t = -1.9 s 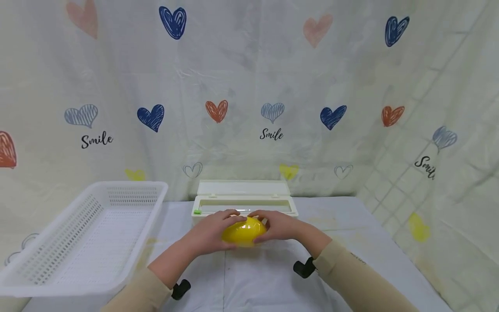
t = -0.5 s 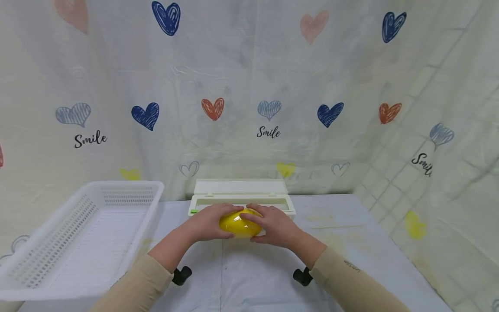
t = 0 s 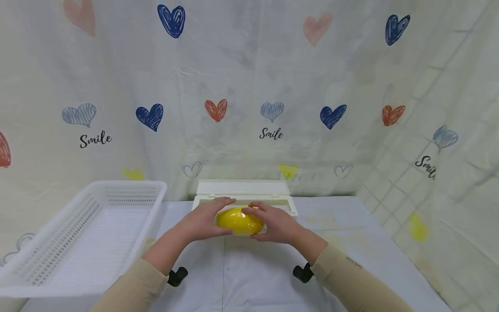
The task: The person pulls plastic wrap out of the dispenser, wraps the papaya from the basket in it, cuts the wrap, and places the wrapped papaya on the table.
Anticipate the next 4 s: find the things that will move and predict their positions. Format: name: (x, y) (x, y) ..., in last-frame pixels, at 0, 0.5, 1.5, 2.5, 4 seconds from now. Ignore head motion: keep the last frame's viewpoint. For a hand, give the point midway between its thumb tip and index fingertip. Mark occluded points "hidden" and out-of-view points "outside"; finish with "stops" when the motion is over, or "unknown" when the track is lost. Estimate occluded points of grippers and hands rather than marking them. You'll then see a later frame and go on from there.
yellow papaya: (240, 222) (241, 214) (241, 210) (243, 204) (244, 184)
clear plastic wrap sheet: (241, 218) (241, 212) (242, 208) (243, 203) (244, 187)
left hand: (241, 218) (243, 219) (242, 211) (238, 204) (239, 185)
right hand: (254, 225) (253, 214) (259, 212) (259, 204) (261, 183)

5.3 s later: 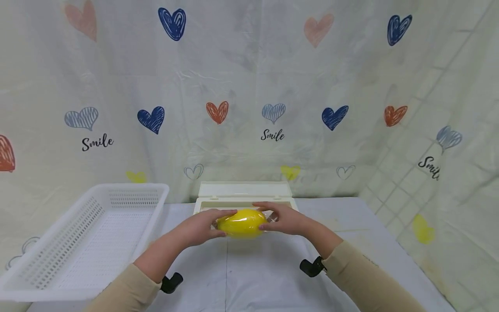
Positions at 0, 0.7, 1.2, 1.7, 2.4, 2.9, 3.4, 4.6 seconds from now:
yellow papaya: (242, 224) (241, 222) (243, 216) (244, 212) (245, 197) (244, 187) (245, 180) (247, 184)
clear plastic wrap sheet: (243, 220) (242, 220) (243, 215) (245, 211) (245, 197) (245, 190) (246, 183) (248, 187)
left hand: (238, 225) (235, 219) (235, 219) (236, 214) (237, 197) (236, 186) (236, 178) (237, 183)
right hand: (261, 216) (257, 226) (260, 219) (261, 212) (263, 197) (262, 187) (263, 179) (267, 184)

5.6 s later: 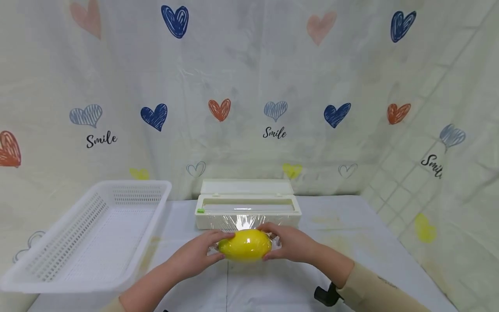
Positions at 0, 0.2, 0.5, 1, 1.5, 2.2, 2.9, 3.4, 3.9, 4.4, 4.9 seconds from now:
green sliding cutter tab: (200, 211) (200, 211) (200, 211) (200, 211) (200, 211) (200, 211) (200, 211) (200, 210) (201, 211) (205, 210) (227, 210)
left hand: (237, 247) (237, 249) (236, 245) (235, 244) (231, 238) (208, 211) (211, 207) stops
right hand: (265, 246) (263, 248) (263, 246) (265, 243) (268, 242) (252, 219) (223, 211) (212, 213) (208, 213) (211, 213) (233, 213)

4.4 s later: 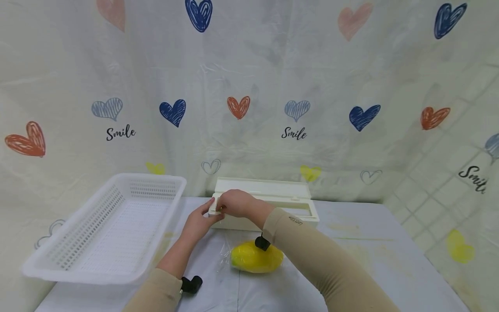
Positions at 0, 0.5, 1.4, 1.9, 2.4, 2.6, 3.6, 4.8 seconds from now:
clear plastic wrap sheet: (256, 252) (256, 252) (256, 252) (256, 252) (261, 249) (261, 249) (260, 252) (262, 263)
green sliding cutter tab: (219, 210) (242, 212) (315, 216) (314, 217) hidden hidden hidden (316, 218)
left hand: (225, 206) (225, 207) (225, 208) (225, 207) (225, 209) (228, 213) (227, 229) (228, 266)
right hand: (225, 213) (248, 215) (318, 221) (315, 220) (307, 221) (307, 222) (315, 234) (324, 274)

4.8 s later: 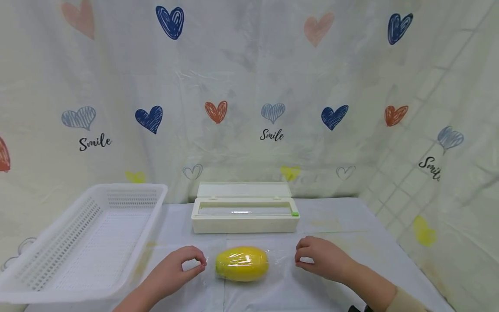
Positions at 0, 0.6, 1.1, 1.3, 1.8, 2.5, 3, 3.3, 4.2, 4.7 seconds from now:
yellow papaya: (242, 263) (242, 263) (242, 263) (242, 263) (242, 263) (242, 260) (242, 265) (242, 277) stops
clear plastic wrap sheet: (244, 262) (245, 262) (245, 258) (245, 258) (245, 258) (242, 260) (240, 265) (240, 278) stops
left hand: (211, 268) (213, 268) (210, 254) (208, 249) (219, 240) (243, 250) (243, 257) (241, 269) (242, 255) (242, 264)
right hand: (304, 268) (298, 273) (302, 259) (304, 253) (305, 251) (261, 264) (261, 263) (258, 265) (268, 270) (259, 267)

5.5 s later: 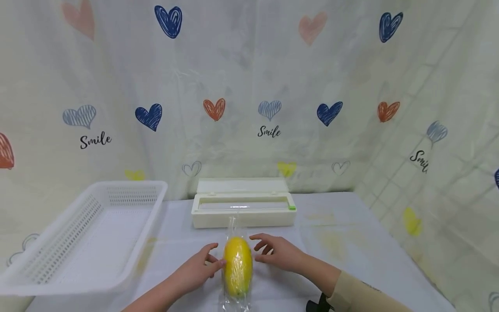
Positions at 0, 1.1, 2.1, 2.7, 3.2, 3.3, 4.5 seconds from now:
left hand: (229, 254) (238, 297) (246, 287) (243, 283) (242, 281) (240, 280) (238, 264)
right hand: (257, 251) (253, 303) (255, 280) (252, 280) (252, 275) (252, 275) (258, 265)

